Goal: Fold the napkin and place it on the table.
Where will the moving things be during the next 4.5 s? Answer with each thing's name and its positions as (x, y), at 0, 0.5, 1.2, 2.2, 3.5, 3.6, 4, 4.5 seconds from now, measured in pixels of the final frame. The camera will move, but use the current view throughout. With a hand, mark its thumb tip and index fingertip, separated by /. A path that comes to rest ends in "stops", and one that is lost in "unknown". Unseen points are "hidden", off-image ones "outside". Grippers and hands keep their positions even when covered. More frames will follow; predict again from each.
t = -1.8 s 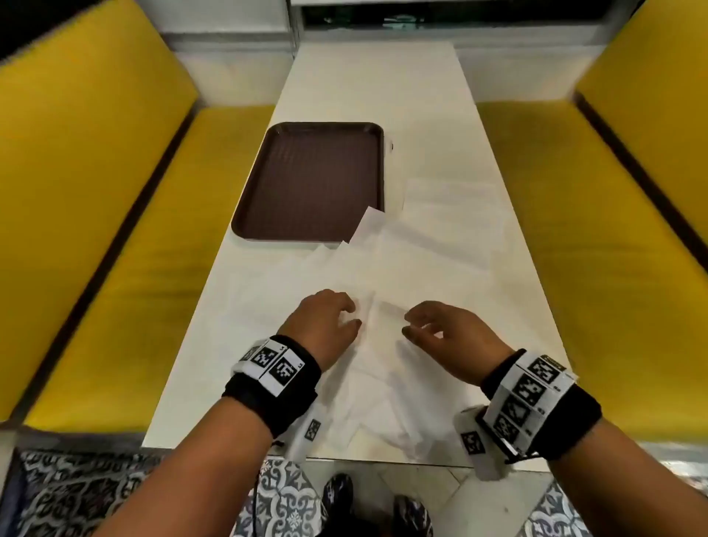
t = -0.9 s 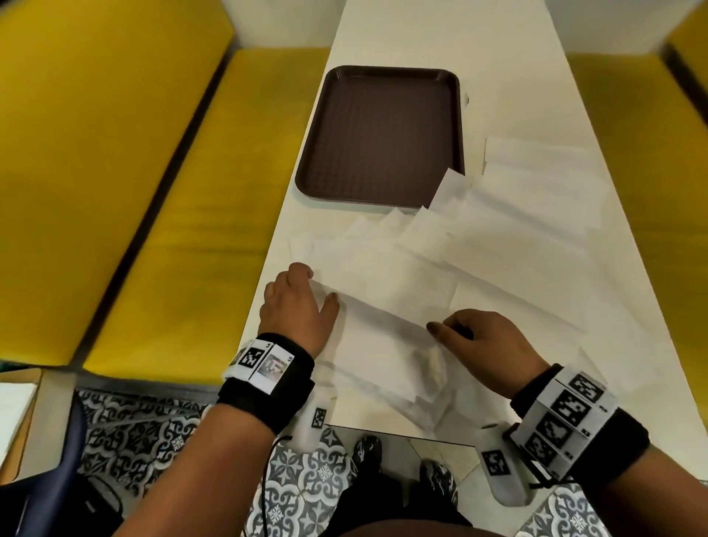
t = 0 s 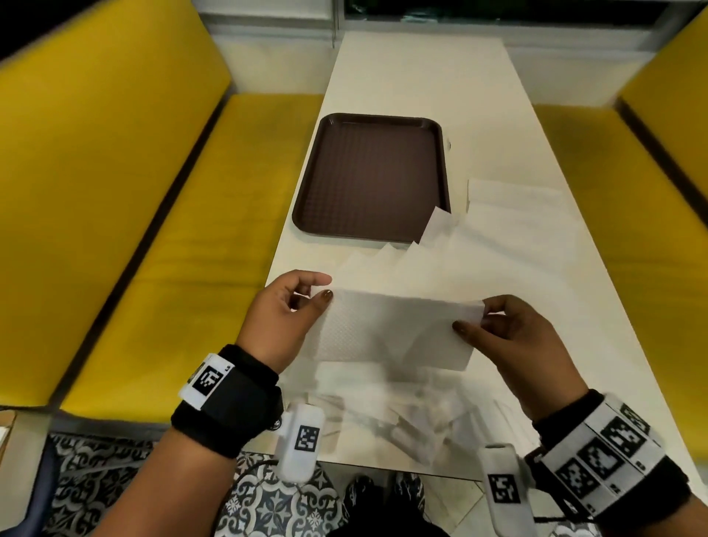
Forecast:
white paper napkin: (396, 329) (424, 272) (406, 255) (539, 358) (683, 422) (670, 414) (645, 409) (642, 375)
left hand: (327, 292)/(330, 279) (349, 240)/(351, 238) (347, 225)/(348, 221) (470, 322)/(457, 289) (550, 401)/(528, 346) (547, 400)/(525, 345) (546, 400)/(524, 345) (554, 399)/(529, 341)
right hand: (458, 321)/(472, 317) (495, 253)/(500, 259) (477, 238)/(472, 238) (599, 353)/(593, 349) (673, 409)/(676, 414) (659, 403)/(662, 409) (631, 406)/(654, 378) (609, 428)/(612, 391)

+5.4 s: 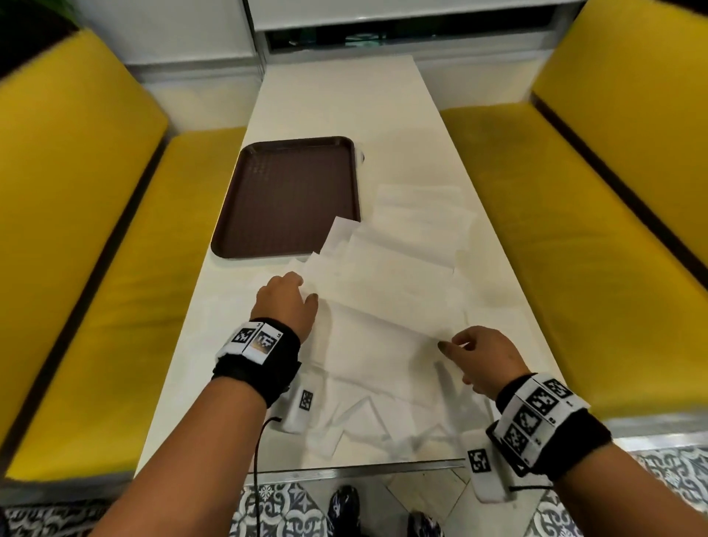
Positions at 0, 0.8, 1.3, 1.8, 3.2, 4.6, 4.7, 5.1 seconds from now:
white paper napkin: (393, 290) (394, 286) (402, 301) (417, 311) (532, 382) (531, 388) stops
left hand: (313, 293)/(299, 281) (332, 302)/(326, 308) (362, 319)/(363, 292) (393, 295)/(392, 294) (506, 373)/(497, 369) (495, 335)/(481, 325) (477, 306)/(465, 301) (381, 226)/(375, 225)
right hand: (439, 340)/(453, 342) (439, 326)/(445, 336) (441, 310)/(452, 296) (442, 297)/(448, 275) (546, 378)/(555, 375) (538, 340)/(551, 335) (526, 319)/(539, 317) (463, 257)/(472, 261)

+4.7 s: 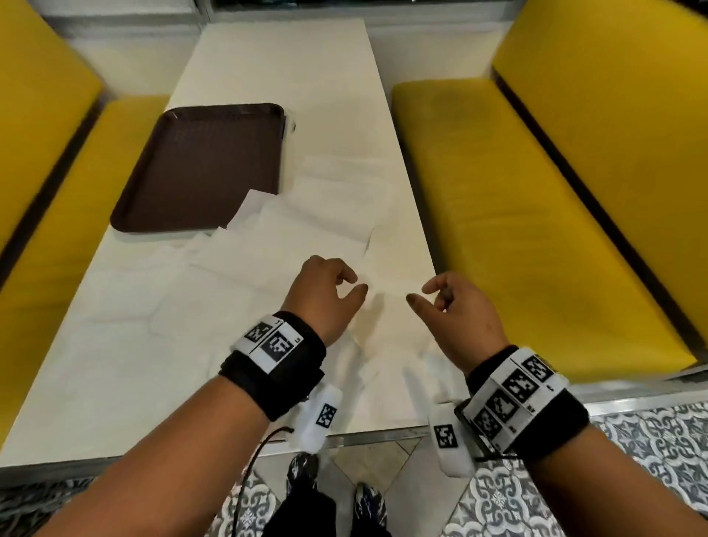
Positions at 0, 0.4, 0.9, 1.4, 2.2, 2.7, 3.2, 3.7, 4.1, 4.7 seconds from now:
white paper napkin: (314, 238) (314, 238) (315, 214) (314, 212) (315, 211) (396, 254) (415, 348) (417, 359) stops
left hand: (363, 281)/(355, 275) (274, 196)/(271, 196) (268, 204)/(263, 195) (265, 202)/(268, 197) (307, 162)/(316, 163) (378, 238)/(354, 207) (398, 336)/(389, 327) (391, 351)/(388, 338) (389, 345)/(387, 328) (389, 348)/(382, 328)
right hand: (410, 294)/(424, 291) (362, 230)/(372, 234) (354, 231)/(368, 226) (357, 234)/(363, 222) (342, 211)/(350, 205) (419, 252)/(420, 254) (434, 337)/(445, 333) (433, 342)/(447, 341) (430, 337)/(444, 335) (428, 340)/(433, 330)

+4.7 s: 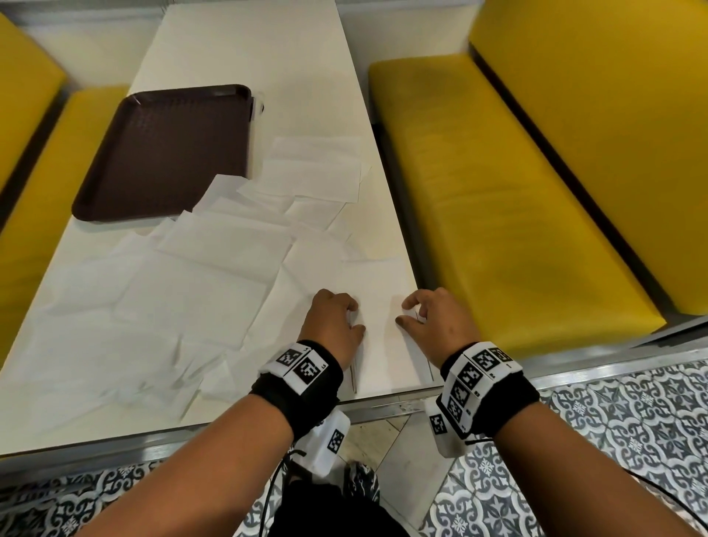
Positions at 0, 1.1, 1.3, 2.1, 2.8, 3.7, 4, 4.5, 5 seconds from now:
white paper napkin: (384, 328) (400, 334) stops
white paper napkin: (311, 179) (311, 179) (311, 179) (311, 179) (311, 179) (312, 178) (304, 146) (310, 130) (313, 184)
left hand: (360, 321)/(353, 303) (261, 150)/(253, 152) (266, 162)/(258, 155) (272, 192)/(279, 190) (283, 192)/(284, 193) (283, 188)/(280, 189) (272, 153)/(263, 160) (270, 140)/(261, 128) (265, 148)/(268, 129)
right hand: (397, 311)/(403, 302) (347, 179)/(359, 192) (339, 193)/(359, 178) (328, 207)/(338, 191) (329, 206)/(338, 192) (342, 179)/(344, 178) (331, 140)/(334, 137) (353, 126)/(358, 114) (380, 167)/(384, 167)

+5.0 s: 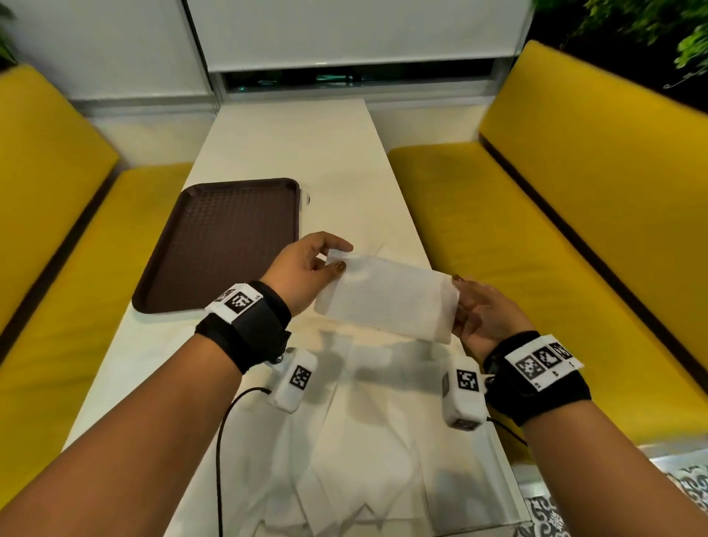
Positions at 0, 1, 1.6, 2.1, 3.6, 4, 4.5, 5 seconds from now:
white paper napkin: (387, 297) (397, 330) (456, 410) (454, 436) (453, 391) stops
white paper napkin: (277, 410) (277, 410) (277, 410) (277, 410) (277, 410) (277, 410) (258, 372) (259, 374)
left hand: (342, 263)/(350, 249) (407, 296)/(407, 291) (434, 394)/(413, 368) (436, 419)/(422, 400) (304, 345)/(296, 351) (223, 344)/(210, 337) (217, 352)/(215, 336) (221, 328)/(223, 327)
right hand: (449, 280)/(451, 278) (435, 328)/(436, 319) (478, 397)/(483, 400) (474, 419)/(484, 415) (362, 391)/(370, 389) (320, 389)/(336, 378) (322, 393)/(326, 381) (336, 378)/(343, 375)

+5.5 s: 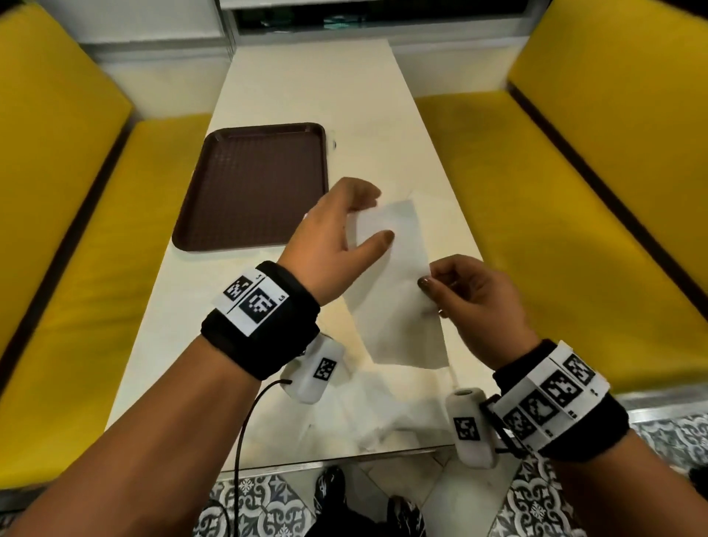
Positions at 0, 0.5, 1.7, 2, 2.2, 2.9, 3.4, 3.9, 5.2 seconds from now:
white paper napkin: (393, 288) (487, 336) (485, 366) (487, 326) stops
white paper napkin: hidden (384, 314) (384, 314) (384, 314) (384, 314) (384, 314) (396, 286) (386, 278) (515, 340)
left hand: (388, 231)/(377, 199) (463, 323)/(442, 288) (467, 360)/(453, 339) (450, 338)/(438, 333) (391, 313)/(383, 315) (358, 279)/(349, 265) (360, 273)/(351, 278) (343, 263)/(336, 271) (453, 303)/(436, 280)
right hand: (422, 279)/(422, 281) (511, 322)/(512, 322) (498, 349)/(501, 345) (487, 334)/(491, 329) (443, 325)/(449, 320) (406, 343)/(409, 333) (405, 342)/(409, 332) (403, 337)/(410, 326) (512, 309)/(515, 313)

